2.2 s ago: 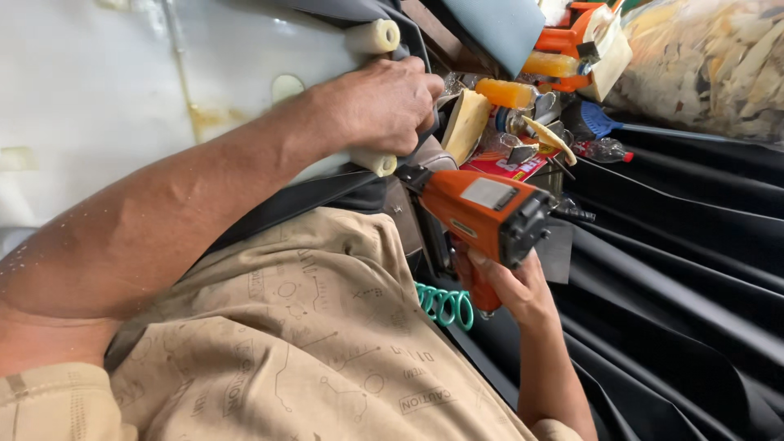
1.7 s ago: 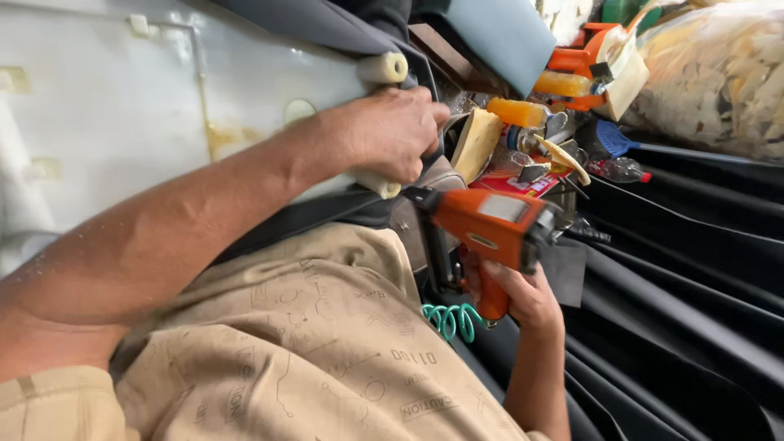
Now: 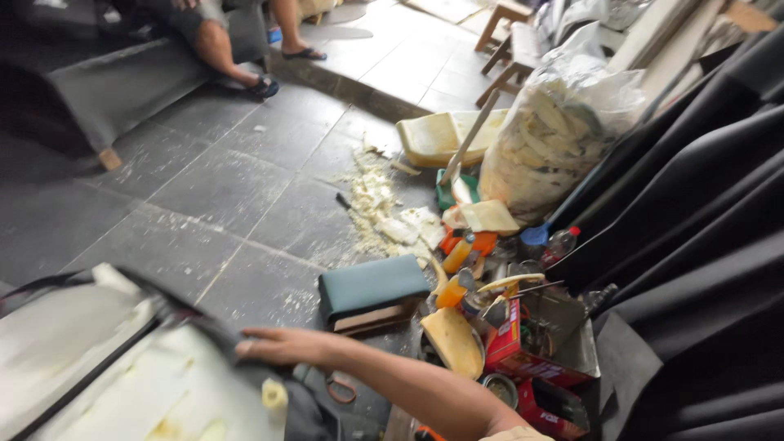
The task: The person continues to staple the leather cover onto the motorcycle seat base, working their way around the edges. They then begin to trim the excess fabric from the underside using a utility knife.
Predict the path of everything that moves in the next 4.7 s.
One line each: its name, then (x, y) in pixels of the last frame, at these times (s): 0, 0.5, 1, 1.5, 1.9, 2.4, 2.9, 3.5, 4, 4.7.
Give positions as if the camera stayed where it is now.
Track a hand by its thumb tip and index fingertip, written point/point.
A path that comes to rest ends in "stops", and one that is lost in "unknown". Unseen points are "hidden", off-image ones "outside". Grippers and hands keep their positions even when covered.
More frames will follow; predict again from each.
black motorcycle seat with white plastic base: (141, 367) (154, 407) outside (51, 410) outside outside outside outside outside outside
orange pneumatic staple gun: (426, 434) (426, 434) (426, 434) (426, 434) (426, 434) (426, 434) (426, 434) (426, 434) (426, 434) (410, 417)
right hand: (242, 357)/(242, 341) (294, 287)/(284, 275) outside (168, 173)/(215, 179) outside outside outside outside (446, 369)/(440, 363) (418, 435)/outside

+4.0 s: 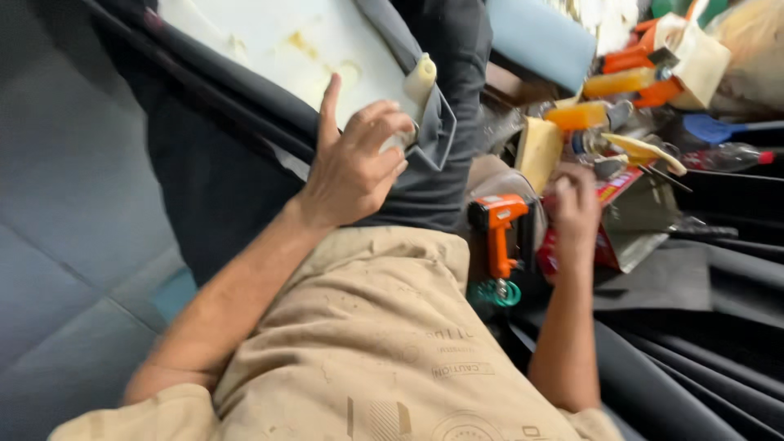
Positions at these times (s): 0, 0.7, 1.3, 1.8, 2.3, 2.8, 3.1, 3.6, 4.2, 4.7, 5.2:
black motorcycle seat with white plastic base: (288, 43) (291, 64) (315, 85) (320, 76) (320, 74) (322, 71) (303, 77) (309, 74) (337, 72) (311, 68) (305, 64)
orange pneumatic staple gun: (500, 233) (514, 206) (437, 162) (455, 173) (438, 161) (426, 156) (508, 203) (517, 173) (525, 175) (519, 177) (513, 176)
left hand: (409, 163)/(392, 168) (404, 146)/(410, 150) (414, 148)/(418, 139) (420, 138)/(426, 136) (421, 140)/(425, 137) (413, 138)/(423, 131) (383, 167)/(393, 157) (389, 137)/(390, 140) (399, 134)/(368, 136) (387, 157)/(394, 155) (421, 176)/(434, 157)
right hand: (563, 189)/(558, 179) (505, 223)/(503, 252) (439, 198)/(456, 215) (452, 197)/(453, 223) (430, 181)/(432, 201) (419, 178)/(421, 198) (502, 234)/(497, 242) (514, 203)/(504, 202) (520, 204)/(509, 199) (514, 206)/(503, 188) (505, 206)/(500, 211)

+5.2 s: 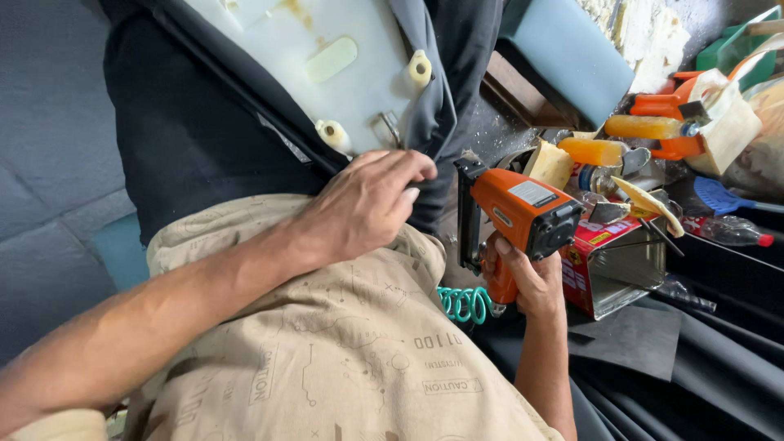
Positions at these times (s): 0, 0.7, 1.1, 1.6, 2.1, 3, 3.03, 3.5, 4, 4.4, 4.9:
black motorcycle seat with white plastic base: (312, 43) (306, 38) (310, 46) (332, 67) (335, 60) (333, 45) (332, 44) (323, 39) (314, 41) outside outside
orange pneumatic staple gun: (517, 220) (511, 223) (511, 229) (530, 249) (503, 216) (532, 210) (528, 206) (509, 187) (581, 190) (550, 229) (493, 240)
left hand: (416, 199)/(436, 180) (401, 133)/(397, 137) (420, 192)/(415, 151) (436, 127)/(422, 126) (449, 135)/(440, 131) (430, 122)/(432, 141) (430, 120)/(430, 140) (423, 138)/(435, 152) (415, 151)/(413, 141) (303, 62)/(331, 24) (251, 88)/(219, 12)
right hand: (501, 249)/(495, 253) (496, 252)/(492, 230) (499, 258)/(495, 239) (513, 290)/(508, 276) (446, 218)/(453, 242) (477, 235)/(488, 257) (477, 230)/(488, 255) (463, 206)/(490, 242) (550, 229)/(567, 235) (531, 242)/(545, 238) (471, 260)/(509, 232)

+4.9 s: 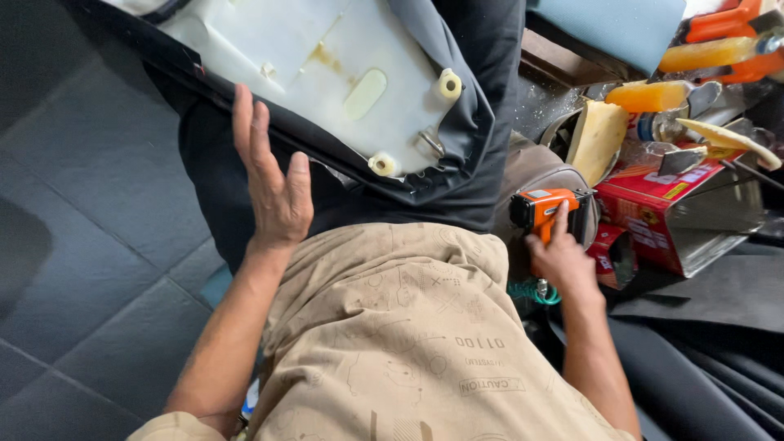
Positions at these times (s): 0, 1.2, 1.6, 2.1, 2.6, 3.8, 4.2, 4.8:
black motorcycle seat with white plastic base: (306, 61) hidden outside hidden hidden outside outside (236, 106)
orange pneumatic staple gun: (548, 220) (546, 263) stops

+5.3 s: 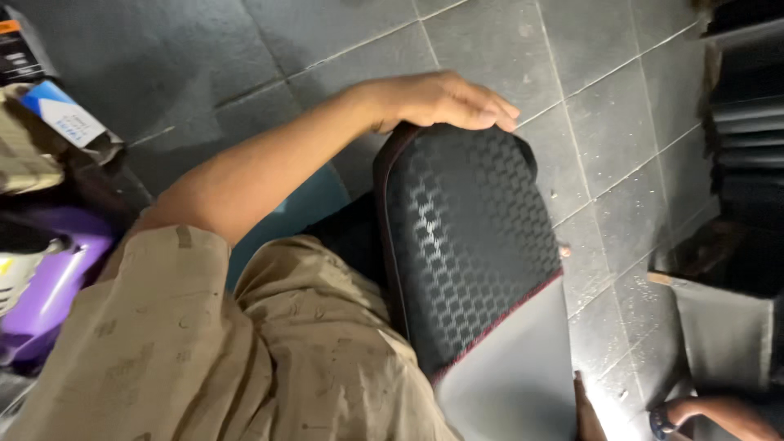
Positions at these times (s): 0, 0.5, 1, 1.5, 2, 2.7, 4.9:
black motorcycle seat with white plastic base: (484, 300) (472, 236) (467, 250) (467, 312) (479, 270) (407, 279) (468, 335)
left hand: (494, 120)/(519, 124) (474, 59)/(526, 75) (519, 83)/(553, 78) (625, 217)/(636, 250) (498, 109)/(532, 105) (541, 252)/(480, 261) unknown
right hand: (596, 428)/(611, 400) (459, 301)/(521, 244) (469, 225)/(554, 163) (554, 251)/(664, 252) (421, 207)/(495, 118) outside/(430, 428) (514, 391)/(528, 379)

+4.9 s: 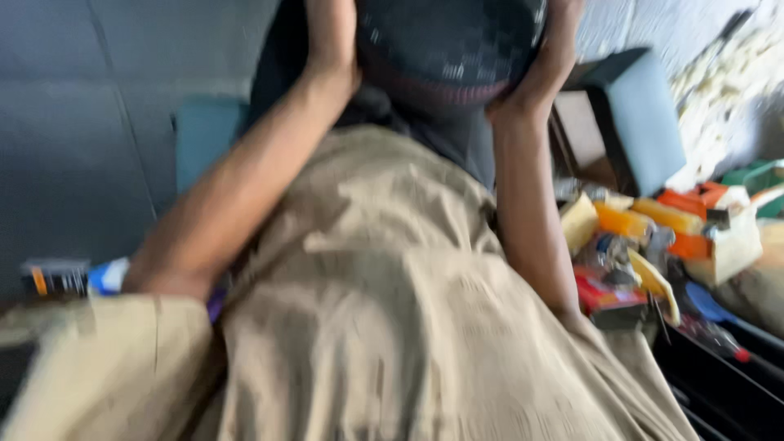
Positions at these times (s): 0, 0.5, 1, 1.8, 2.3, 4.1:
black motorcycle seat with white plastic base: (447, 37) outside outside outside outside (408, 44)
right hand: (568, 7)/outside (496, 79)/(533, 14) (349, 59)/outside (547, 55)/(504, 38) (553, 66)/(540, 48) outside

